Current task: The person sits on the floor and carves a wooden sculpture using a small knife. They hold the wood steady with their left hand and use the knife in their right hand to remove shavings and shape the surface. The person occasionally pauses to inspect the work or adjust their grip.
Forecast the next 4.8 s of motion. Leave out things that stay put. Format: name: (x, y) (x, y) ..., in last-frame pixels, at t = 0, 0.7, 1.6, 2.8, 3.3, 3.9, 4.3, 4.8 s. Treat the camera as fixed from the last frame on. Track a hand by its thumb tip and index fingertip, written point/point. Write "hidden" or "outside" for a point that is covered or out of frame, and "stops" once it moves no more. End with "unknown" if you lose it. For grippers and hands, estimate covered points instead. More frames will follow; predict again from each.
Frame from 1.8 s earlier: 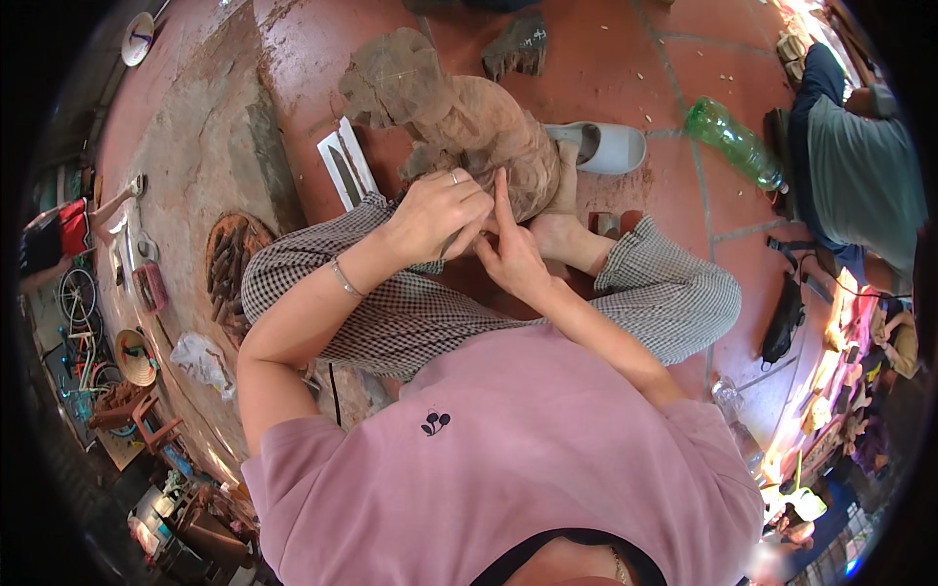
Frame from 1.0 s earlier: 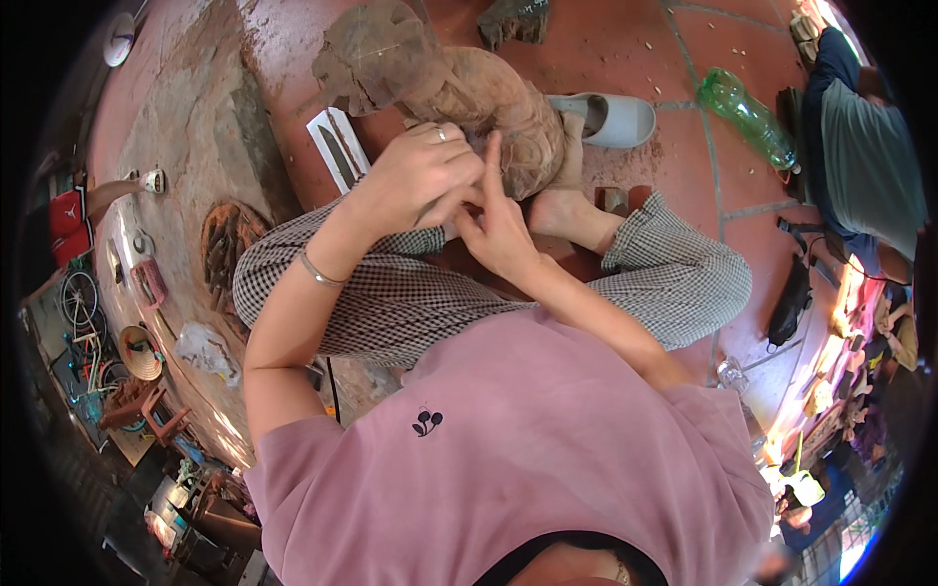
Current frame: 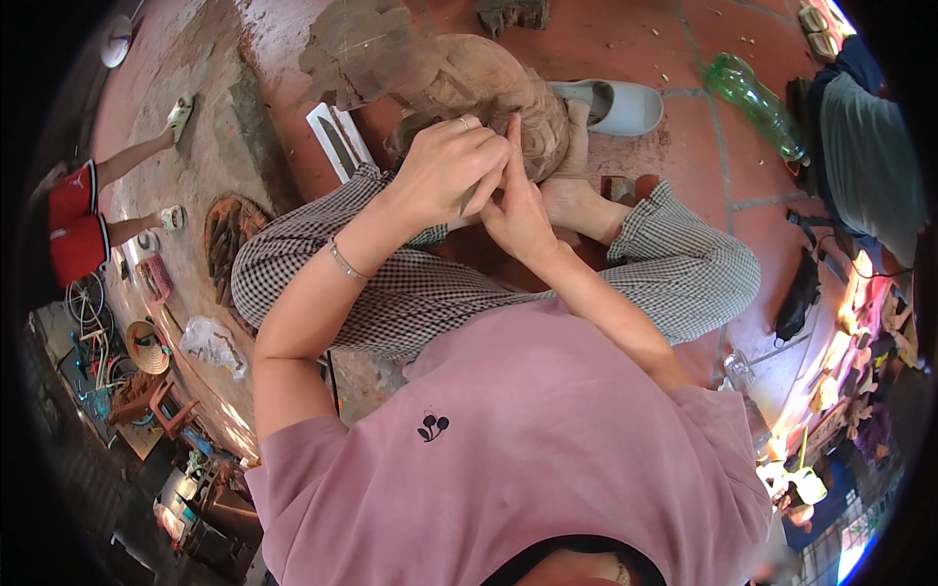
flat metal carving knife: (469, 196) (441, 188) (407, 173) hidden hidden hidden hidden hidden
left hand: (494, 171)/(494, 162) (476, 159)/(476, 155) (451, 162)/(452, 153) (505, 156)/(485, 134) (490, 171)/(474, 153) (480, 160)/(466, 155) stops
right hand: (473, 198)/(521, 121) (457, 195)/(511, 119) (446, 192)/(492, 116) (529, 124)/(514, 122) (497, 122)/(507, 121) (490, 127)/(499, 124) stops

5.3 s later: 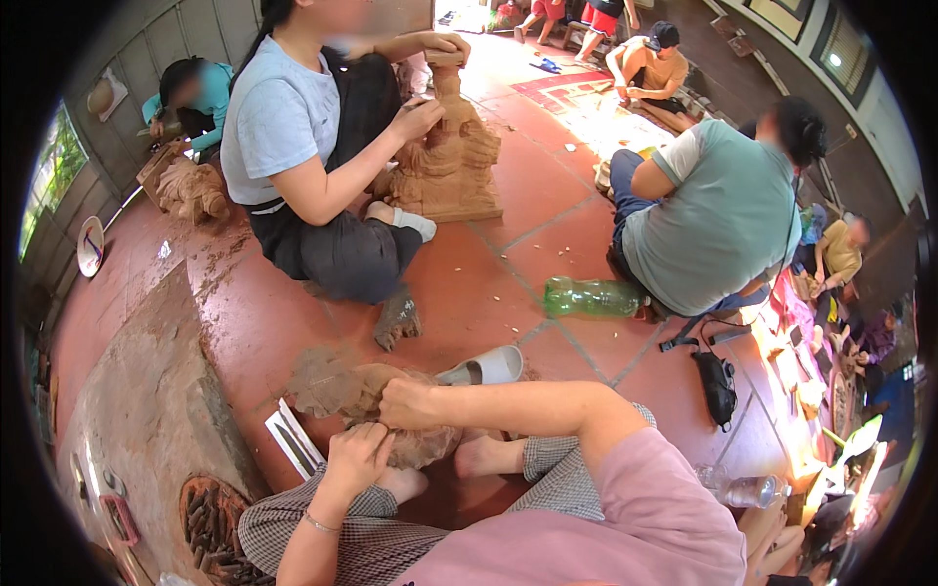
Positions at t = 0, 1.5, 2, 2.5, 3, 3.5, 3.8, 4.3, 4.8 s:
flat metal carving knife: hidden hidden (356, 434) (360, 436) (359, 431) (391, 441) (413, 447) (452, 456) (483, 422)
carved wooden sculpture: (374, 397) (371, 398) (369, 397) (370, 398) (367, 397) (395, 419) stops
left hand: (395, 439)/(385, 441) (410, 442)/(397, 450) (402, 440)/(391, 448) (403, 439)/(391, 445) (400, 440)/(389, 448) (430, 452)/(411, 453) (453, 434)/(439, 432) (468, 462)/(450, 461) (496, 433)/(482, 424)
right hand: (400, 421)/(405, 417) (406, 427)/(411, 424) (402, 426)/(408, 422) (403, 423)/(408, 420) (414, 417)/(403, 404) (498, 434)/(505, 438) (504, 430)/(509, 432) (493, 433)/(501, 437) (478, 433)/(484, 434)

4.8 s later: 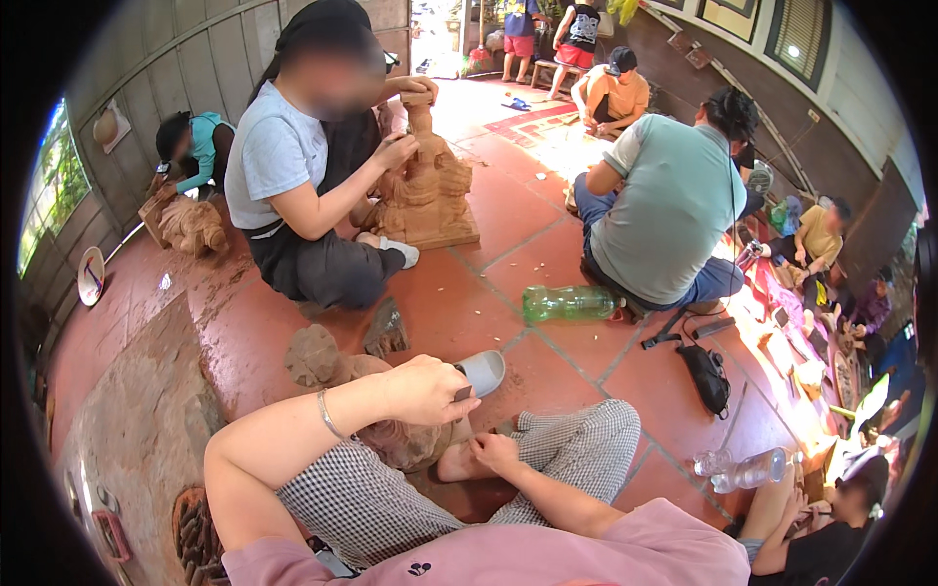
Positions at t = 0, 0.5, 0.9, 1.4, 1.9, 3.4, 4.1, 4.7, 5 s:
flat metal carving knife: (460, 398) (419, 380) (432, 404) (434, 403) (430, 402) (425, 396) (425, 385) (423, 383) (418, 383)
left hand: (472, 407)/(460, 403) (433, 394)/(410, 394) (445, 402)/(423, 411) (448, 401)/(425, 409) (445, 399)/(424, 408) (442, 392)/(414, 403) (440, 383)/(417, 397) (439, 381)/(413, 396) (431, 385)/(417, 395)
right hand: (468, 441)/(474, 443) (444, 458)/(451, 466) (443, 455)/(447, 468) (445, 456)/(447, 468) (442, 456)/(445, 470) (531, 273)/(531, 283) (783, 127)/(784, 137) (804, 221)/(805, 226) (809, 231)/(810, 233)

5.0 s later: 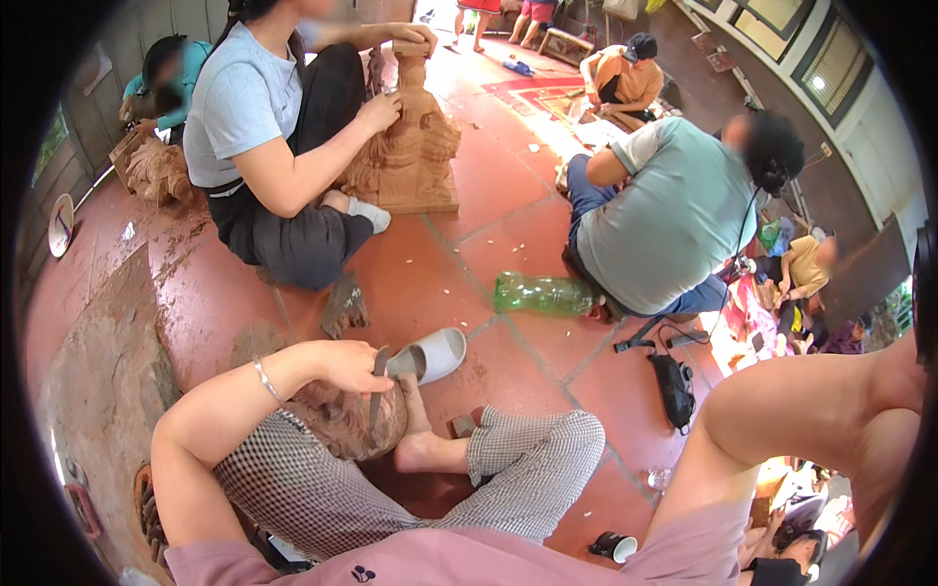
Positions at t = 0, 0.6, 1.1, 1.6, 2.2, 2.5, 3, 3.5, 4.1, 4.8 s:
flat metal carving knife: (377, 384) (384, 388) (397, 374) (450, 396) (429, 393) (398, 389) (411, 385) (430, 426) (418, 427) (419, 429)
left hand: (390, 389)/(375, 395) (401, 387)/(374, 395) (413, 379)/(388, 379) (368, 292)/(357, 275) (354, 311)/(348, 303) (331, 317)/(328, 310) (327, 317)/(325, 309) (333, 319)/(329, 312) (316, 307)/(314, 301) (320, 310)/(319, 303)
right hand: (826, 306)/(826, 308) (824, 292)/(828, 289) (422, 419)/(429, 382) (410, 398)/(417, 399) (385, 391)/(387, 387) (357, 397)/(364, 395) (370, 390)/(371, 389) (398, 435)/(394, 438) (386, 444)/(389, 448) (387, 441)/(388, 447)

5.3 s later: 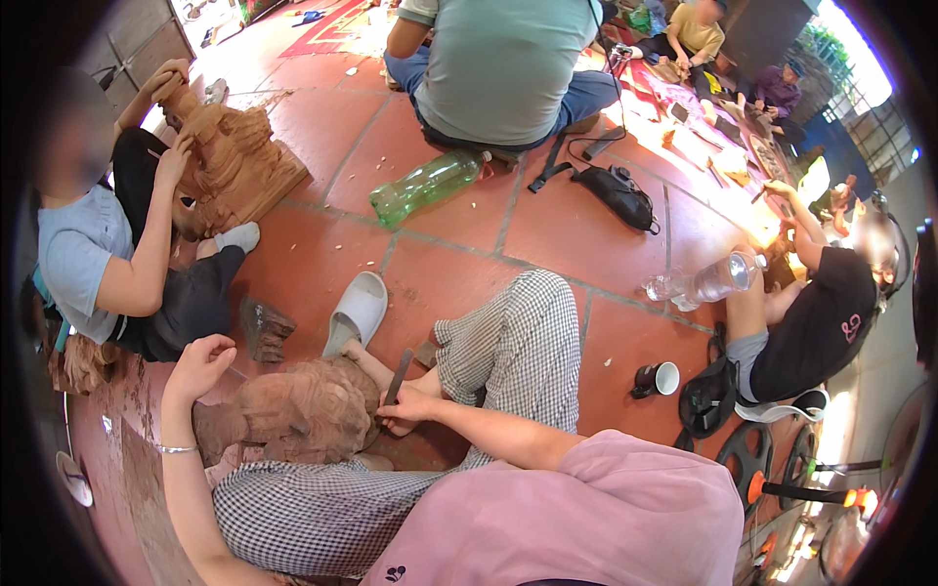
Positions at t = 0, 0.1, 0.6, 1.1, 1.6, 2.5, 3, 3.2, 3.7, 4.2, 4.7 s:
flat metal carving knife: (396, 382) (393, 383) (397, 358) (356, 375) (335, 388) (329, 391) (324, 395) (340, 388) (356, 407) (331, 391) (376, 343)
left hand: (230, 352)/(228, 347) (226, 353)/(224, 345) (211, 338)/(209, 332) (215, 338)/(215, 339) (213, 349)/(213, 349) (214, 349)/(215, 349) (210, 349)/(210, 348) (217, 345)/(218, 344) (223, 349)/(225, 347) (223, 345)/(223, 343) (216, 340)/(218, 339)
right hand: (376, 410)/(382, 415) (374, 411)/(380, 414) (371, 368)/(369, 364) (327, 380)/(325, 373) (315, 386)/(314, 381) (314, 390)/(314, 384) (313, 389)/(314, 384) (318, 388)/(315, 383) (324, 398)/(322, 394) (324, 390)/(322, 384) (340, 359)/(338, 357)

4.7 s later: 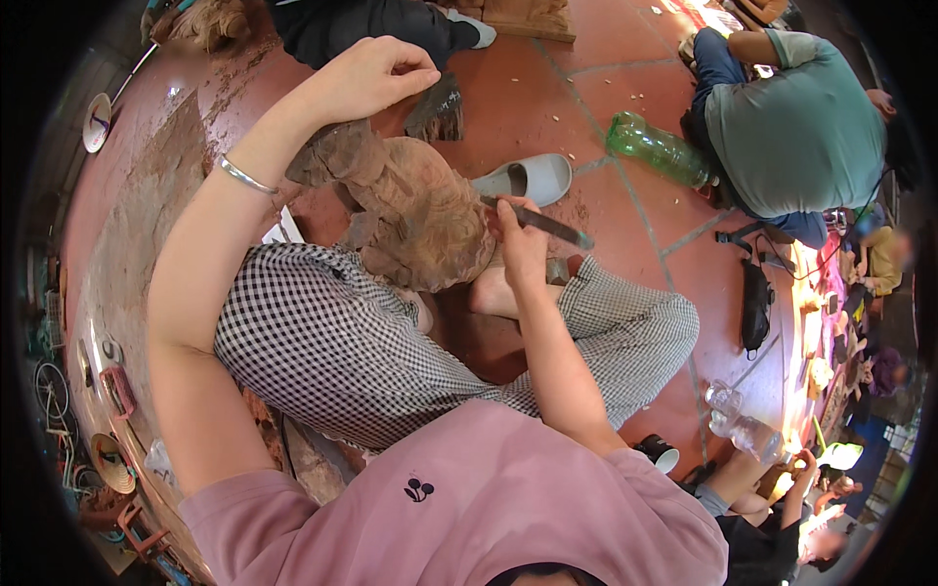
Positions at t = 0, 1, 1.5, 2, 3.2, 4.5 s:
flat metal carving knife: (542, 223) (498, 237) (501, 230) (493, 231) (413, 249) (385, 259)
left hand: (434, 77)/(426, 78) (434, 84)/(424, 83) (435, 88)/(424, 87) (435, 81)/(425, 82) (435, 241)/(431, 235) (404, 251)/(401, 244)
right hand: (498, 204)/(495, 200) (462, 216)/(466, 213) (466, 211)/(469, 206) (465, 210)/(469, 205) (427, 227)/(443, 203) (392, 277)/(437, 206)

